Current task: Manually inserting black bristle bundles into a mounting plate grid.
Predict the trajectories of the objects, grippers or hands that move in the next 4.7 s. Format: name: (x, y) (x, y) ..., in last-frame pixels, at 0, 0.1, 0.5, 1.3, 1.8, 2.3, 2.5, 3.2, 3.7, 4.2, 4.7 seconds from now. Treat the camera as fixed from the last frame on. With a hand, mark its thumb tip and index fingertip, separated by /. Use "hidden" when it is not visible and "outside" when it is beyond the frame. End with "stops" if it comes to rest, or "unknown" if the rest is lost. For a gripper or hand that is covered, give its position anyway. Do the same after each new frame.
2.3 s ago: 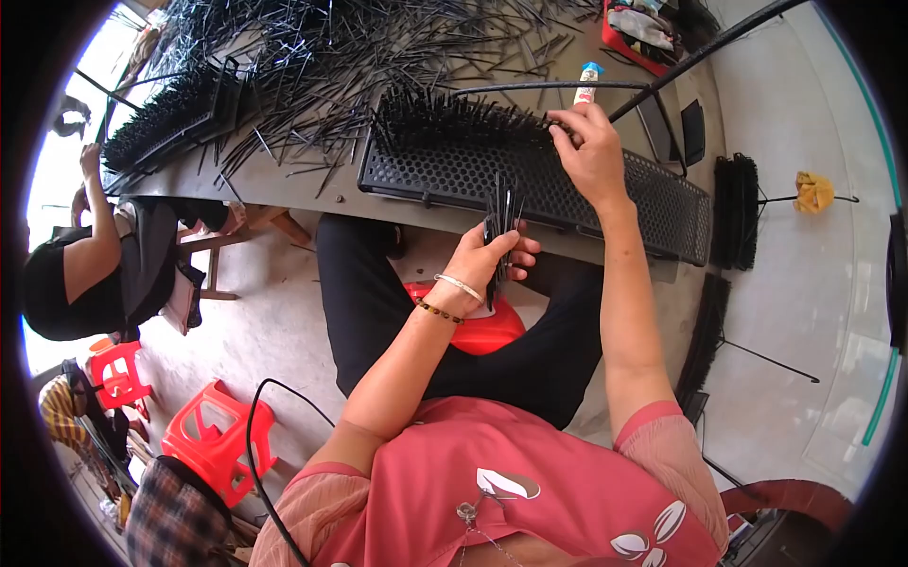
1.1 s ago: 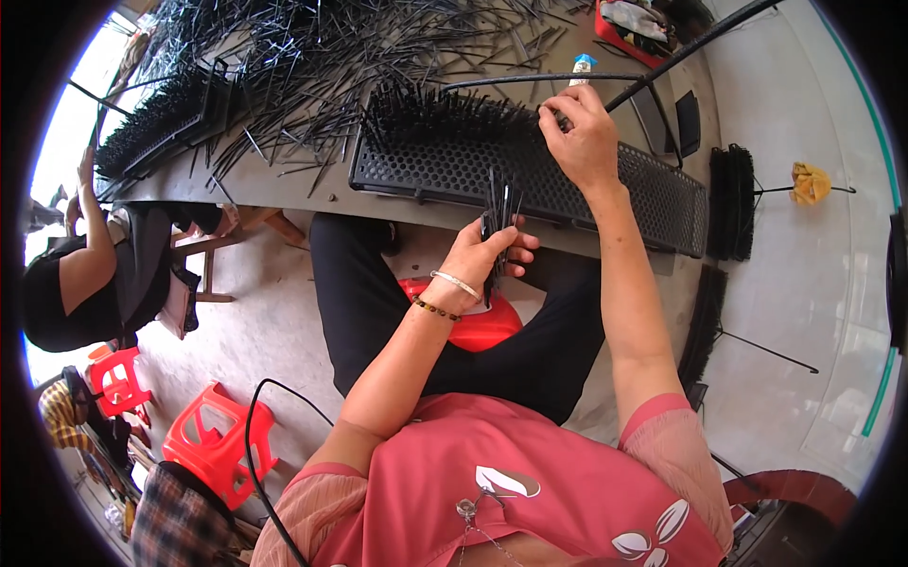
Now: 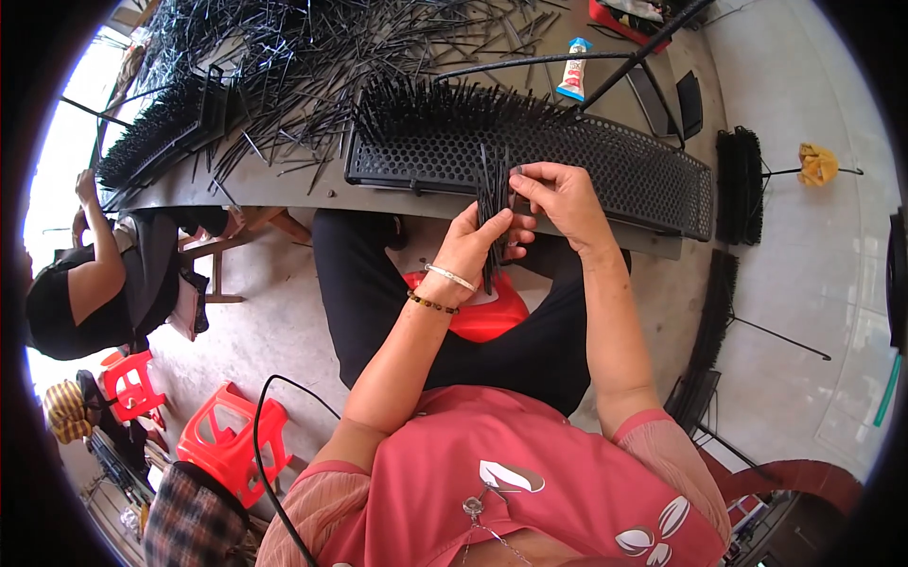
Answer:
bunch of black bristle sticks: (494, 213) (493, 215) (489, 218) (480, 227) (484, 228) (490, 230) (490, 229) (489, 227) (490, 228) (490, 230) (481, 221)
thin black bristle stick: hidden hidden hidden hidden (528, 196) (535, 101) (531, 99) (518, 102) hidden hidden hidden
left hand: (506, 210)/(515, 205) (504, 211)/(513, 206) (502, 209)/(512, 202) (490, 221)/(502, 219) (501, 220)/(514, 218) (504, 220)/(515, 215) (505, 220)/(517, 214) (503, 218)/(512, 211) (504, 219)/(513, 213) (503, 223)/(511, 214) (491, 209)/(507, 201)
right hand: (518, 176)/(513, 176) (520, 175)/(514, 173) (539, 152)/(534, 142) (519, 251)/(516, 231) (535, 165)/(529, 167) (537, 97)/(538, 89) (535, 96)/(535, 86) (520, 105)/(526, 96) (512, 109)/(511, 89) (518, 115)/(517, 98) (507, 170)/(506, 164)

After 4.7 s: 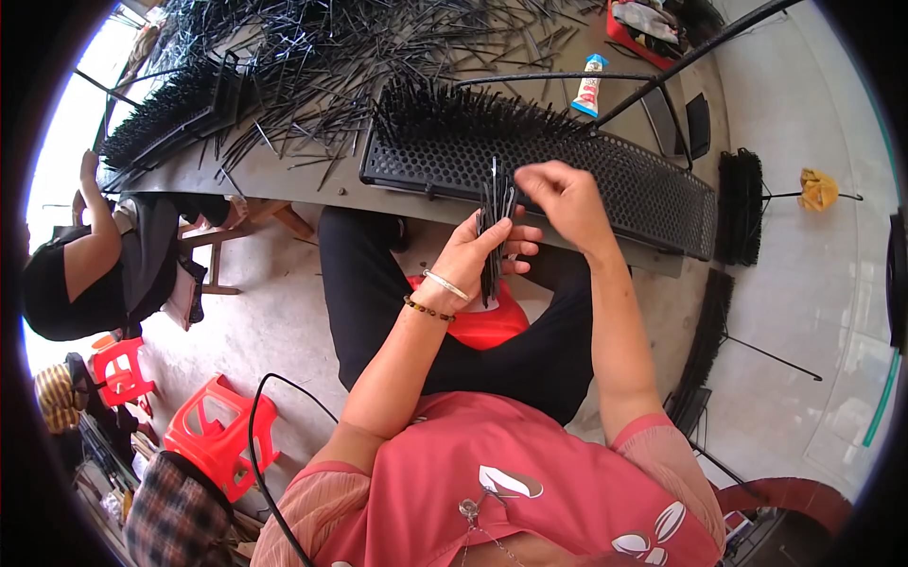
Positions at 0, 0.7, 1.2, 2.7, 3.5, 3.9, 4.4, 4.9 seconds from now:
bunch of black bristle sticks: (494, 230) (495, 236) (471, 233) (486, 240) (483, 240) (481, 237) (484, 240) (484, 246)
thin black bristle stick: hidden (511, 228) (536, 203) (537, 120) hidden hidden hidden hidden
thin black bristle stick: hidden hidden hidden hidden hidden (500, 206) (535, 149) (554, 120)
left hand: (505, 218)/(520, 211) (509, 230)/(523, 231) (485, 220)/(499, 214) (502, 231)/(507, 231) (499, 229)/(506, 224) (498, 225)/(509, 217) (503, 230)/(514, 227) (503, 229)/(513, 226)
right hand: (522, 181)/(521, 174) (518, 201)/(516, 201) (565, 169)/(558, 169) (539, 112)/(544, 99) (509, 121)/(514, 107) (511, 174)/(512, 168) (567, 124)/(560, 120) (563, 109)/(561, 102)

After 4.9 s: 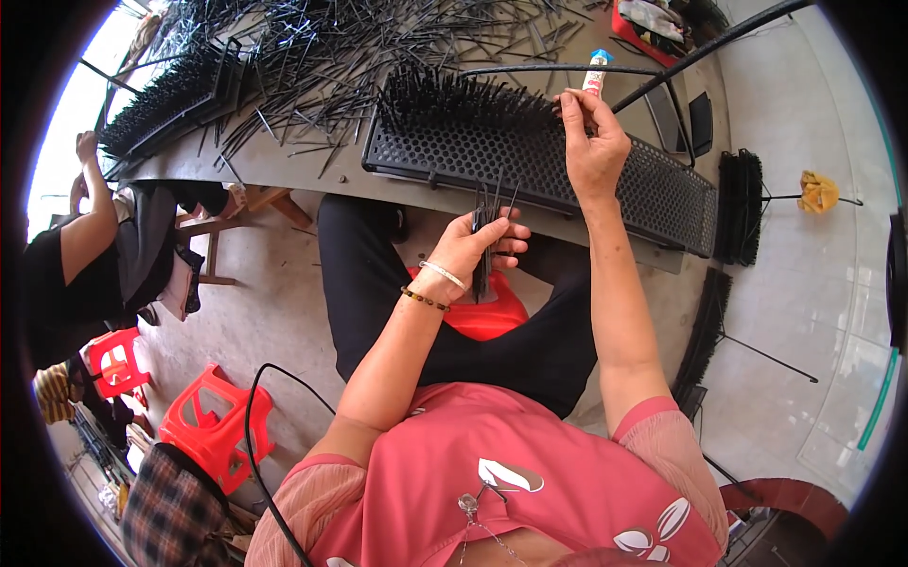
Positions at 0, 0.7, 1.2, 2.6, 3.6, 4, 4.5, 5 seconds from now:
right hand: (568, 100)/(566, 93) (556, 104)/(558, 94) (553, 105)/(556, 95) (543, 102)/(551, 99) (550, 104)/(556, 106) (538, 107)/(543, 105) stops

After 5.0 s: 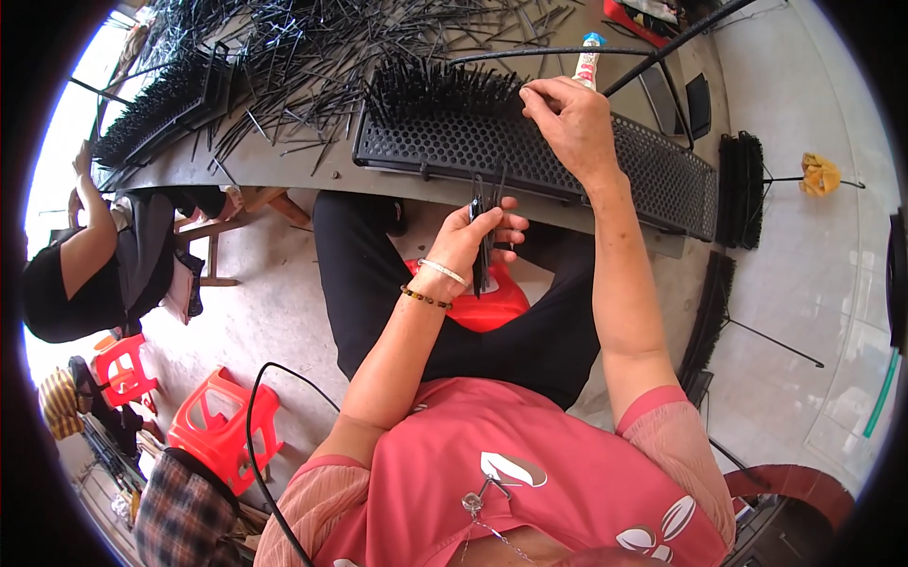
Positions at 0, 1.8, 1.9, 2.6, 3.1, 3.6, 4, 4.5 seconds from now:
right hand: (530, 95)/(533, 92) (600, 78)/(597, 70) (596, 82)/(595, 74) (554, 89)/(556, 76) (553, 84)/(556, 75) (547, 111)/(552, 108) (543, 102)/(550, 102) (537, 101)/(549, 106)

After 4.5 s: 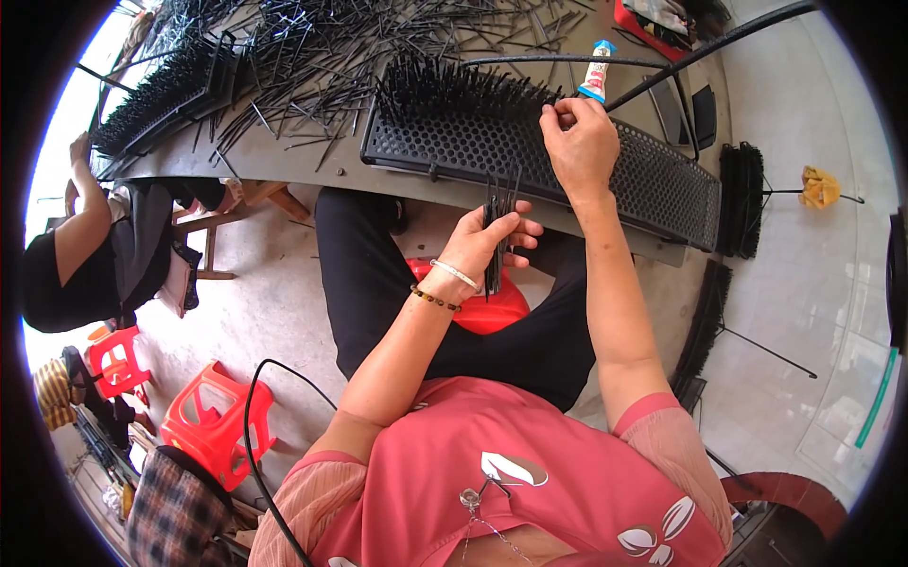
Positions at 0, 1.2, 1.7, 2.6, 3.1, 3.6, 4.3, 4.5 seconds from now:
thin black bristle stick: hidden hidden hidden hidden (512, 184) (521, 196) (565, 106) (560, 103)
right hand: (549, 106)/(561, 111) (549, 104)/(549, 94) (545, 106)/(548, 95) (550, 99)/(554, 95) (536, 143)/(535, 142) (534, 156)/(527, 159) (567, 94)/(576, 84) (563, 94)/(571, 86)

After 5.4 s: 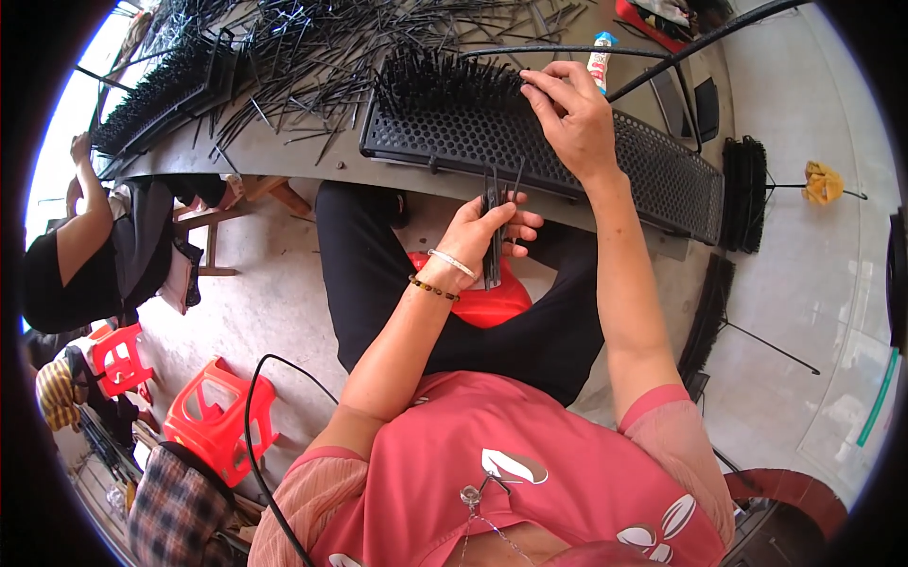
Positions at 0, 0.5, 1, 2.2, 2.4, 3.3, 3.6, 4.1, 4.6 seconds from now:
bunch of black bristle sticks: (494, 224) (492, 225) (490, 226) (466, 224) (452, 220) (454, 229) stops
thin black bristle stick: hidden hidden (513, 194) (516, 195) (523, 142) (456, 79) hidden hidden hidden
left hand: (511, 203)/(521, 202) (510, 201)/(520, 200) (508, 199)/(527, 194) (481, 198)/(502, 203) (466, 200)/(485, 202) (463, 227)/(489, 215) stops
right hand: (533, 88)/(534, 74) (542, 91)/(546, 82) (519, 156)/(514, 152) (531, 166)/(523, 171) (533, 121)/(525, 120) (445, 79)/(449, 69) (440, 82)/(444, 72) (434, 87)/(439, 74) (435, 92)/(435, 77)

